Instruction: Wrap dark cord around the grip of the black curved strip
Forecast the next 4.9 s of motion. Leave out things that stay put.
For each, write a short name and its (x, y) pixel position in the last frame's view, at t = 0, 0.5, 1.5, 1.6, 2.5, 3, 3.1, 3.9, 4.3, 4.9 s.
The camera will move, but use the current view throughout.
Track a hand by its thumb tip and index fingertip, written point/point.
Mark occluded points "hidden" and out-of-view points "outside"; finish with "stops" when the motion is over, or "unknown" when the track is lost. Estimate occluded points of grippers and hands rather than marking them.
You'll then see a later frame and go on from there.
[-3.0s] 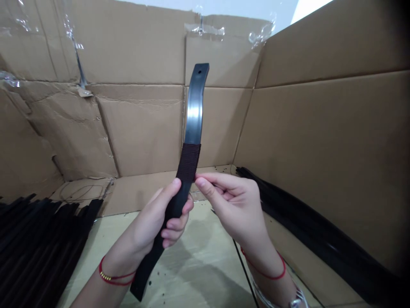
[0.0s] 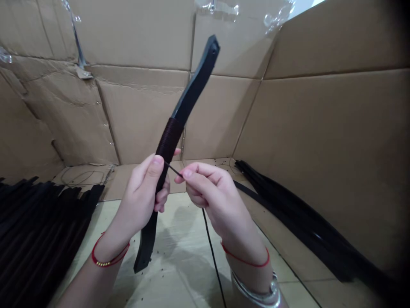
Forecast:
black curved strip: (167, 154) (186, 166) (194, 168) (199, 159) (182, 156) (192, 162) (192, 164) (197, 158) (203, 150) (201, 146)
dark cord: (206, 224) (210, 238) (215, 240) (217, 240) (205, 237) (209, 242) (209, 243) (220, 239) (224, 236) (209, 229)
left hand: (163, 154)/(178, 150) (163, 161)/(198, 217) (182, 170)/(200, 215) (191, 176)/(200, 189) (181, 165)/(181, 189) (180, 176)/(184, 206) (179, 177)/(182, 213) (180, 166)/(186, 209) (190, 169)/(195, 202) (185, 166)/(183, 182)
right hand: (182, 165)/(180, 178) (182, 185)/(178, 178) (189, 185)/(174, 174) (189, 177)/(182, 167) (178, 173)/(172, 168) (192, 173)/(176, 172) (191, 176)/(174, 170) (183, 176)/(178, 167) (193, 161)/(192, 172) (191, 153)/(186, 164)

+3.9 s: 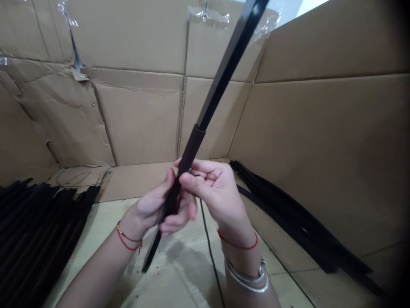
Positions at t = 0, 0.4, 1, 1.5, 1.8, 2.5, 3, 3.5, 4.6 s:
black curved strip: (188, 157) (194, 150) (192, 146) (188, 149) (187, 154) (188, 157) (180, 146) (180, 156) (188, 145)
dark cord: (206, 229) (211, 227) (199, 223) (201, 226) (206, 229) (202, 225) (200, 223) (201, 224) (199, 227)
left hand: (173, 165)/(179, 205) (182, 168)/(187, 199) (178, 165)/(177, 181) (176, 164)/(178, 190) (173, 167)/(174, 198) (180, 168)/(181, 191) (186, 171)/(175, 186) (181, 166)/(175, 187) (184, 172)/(177, 186)
right hand: (174, 173)/(170, 165) (184, 159)/(184, 170) (183, 153)/(179, 163) (175, 163)/(174, 162) (174, 162)/(173, 168) (176, 157)/(178, 172) (178, 157)/(177, 164) (177, 157)/(176, 168) (179, 158)/(174, 164)

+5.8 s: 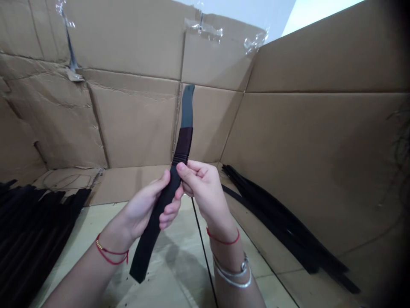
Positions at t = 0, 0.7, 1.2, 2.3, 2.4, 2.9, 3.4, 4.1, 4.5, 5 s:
black curved strip: (179, 160) (182, 155) (175, 154) (182, 148) (178, 151) (177, 150) (177, 153) (180, 156) (190, 146) (188, 148)
dark cord: (198, 227) (195, 225) (193, 227) (194, 224) (196, 231) (201, 230) (200, 240) (197, 232) (207, 240) (201, 220)
left hand: (177, 168)/(181, 194) (174, 166)/(175, 185) (175, 169)/(174, 193) (169, 165)/(176, 189) (167, 167)/(172, 186) (166, 167)/(170, 192) (165, 168)/(173, 196) (162, 162)/(160, 203) (172, 162)/(174, 183) (173, 169)/(168, 188)
right hand: (172, 160)/(172, 174) (173, 158)/(173, 171) (170, 163)/(175, 177) (171, 164)/(175, 179) (163, 171)/(165, 181) (162, 175)/(167, 182) (163, 173)/(161, 177) (165, 171)/(165, 180) (181, 157)/(180, 174) (183, 154)/(178, 164)

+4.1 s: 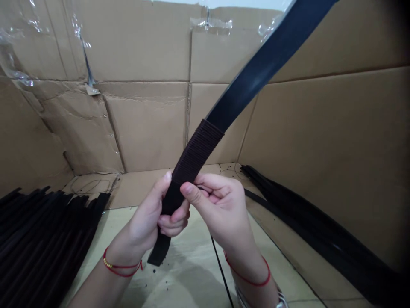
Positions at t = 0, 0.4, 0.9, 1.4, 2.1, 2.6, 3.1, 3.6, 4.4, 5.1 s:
black curved strip: (192, 163) (203, 151) (200, 153) (205, 158) (209, 156) (203, 160) (202, 154) (194, 153) (197, 152) (207, 151)
dark cord: (216, 252) (228, 260) (219, 235) (219, 227) (211, 224) (208, 225) (204, 229) (213, 230) (212, 226) (211, 227)
left hand: (173, 169)/(173, 213) (184, 168)/(188, 190) (185, 176)/(181, 195) (185, 178)/(183, 204) (192, 183)/(182, 195) (169, 165)/(171, 191) (181, 171)/(176, 188) (180, 174)/(166, 183) (187, 175)/(178, 186) (198, 184)/(184, 194)
right hand: (176, 179)/(176, 189) (193, 163)/(193, 181) (195, 160)/(190, 170) (194, 164)/(193, 175) (196, 159)/(194, 165) (189, 160)/(193, 176) (191, 162)/(182, 157) (193, 162)/(192, 172) (191, 164)/(186, 166) (200, 159)/(189, 163)

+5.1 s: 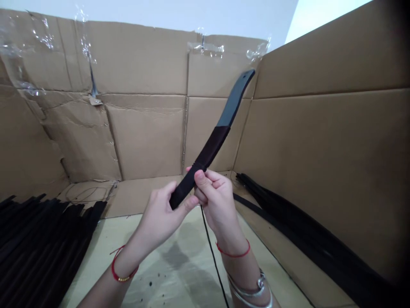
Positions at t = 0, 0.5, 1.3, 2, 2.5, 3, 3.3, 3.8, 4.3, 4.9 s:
black curved strip: (203, 161) (207, 166) (199, 162) (199, 158) (188, 167) (201, 162) (202, 159) (192, 163) (193, 165) (187, 159)
dark cord: (208, 233) (209, 234) (203, 233) (213, 251) (205, 236) (206, 232) (208, 245) (210, 250) (204, 237) (201, 234)
left hand: (195, 192)/(182, 202) (187, 184)/(189, 210) (185, 187)/(185, 203) (186, 186)/(183, 207) (179, 178)/(182, 207) (185, 182)/(182, 200) (178, 181)/(180, 205) (178, 179)/(181, 202) (174, 177)/(179, 203) (181, 181)/(183, 200)
right hand: (197, 168)/(187, 172) (195, 172)/(184, 171) (188, 173)/(185, 169) (182, 175)/(183, 173) (182, 174)/(177, 179) (189, 171)/(182, 172) (184, 175)/(183, 182) (181, 173)/(177, 180) (176, 178)/(173, 179) (182, 174)/(183, 189)

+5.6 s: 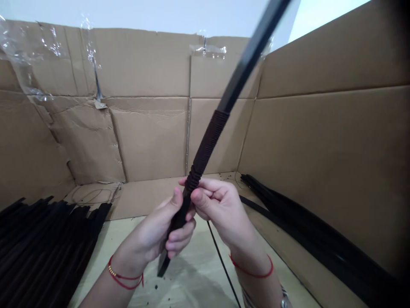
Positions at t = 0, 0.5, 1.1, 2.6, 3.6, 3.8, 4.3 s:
black curved strip: (199, 164) (194, 165) (206, 166) (203, 166) (202, 171) (208, 164) (209, 174)
dark cord: (215, 242) (226, 257) (244, 274) (214, 238) (220, 239) (229, 258) (226, 250)
left hand: (183, 181)/(191, 214) (180, 184)/(187, 227) (188, 186)/(191, 232) (183, 181)/(187, 203) (195, 192)/(197, 216) (193, 188)/(194, 208) (184, 190)/(194, 223)
right hand: (183, 186)/(175, 180) (183, 192)/(185, 198) (201, 179)/(201, 190) (189, 179)/(185, 186) (196, 177)/(189, 181) (199, 174)/(192, 177) (190, 191)/(188, 206)

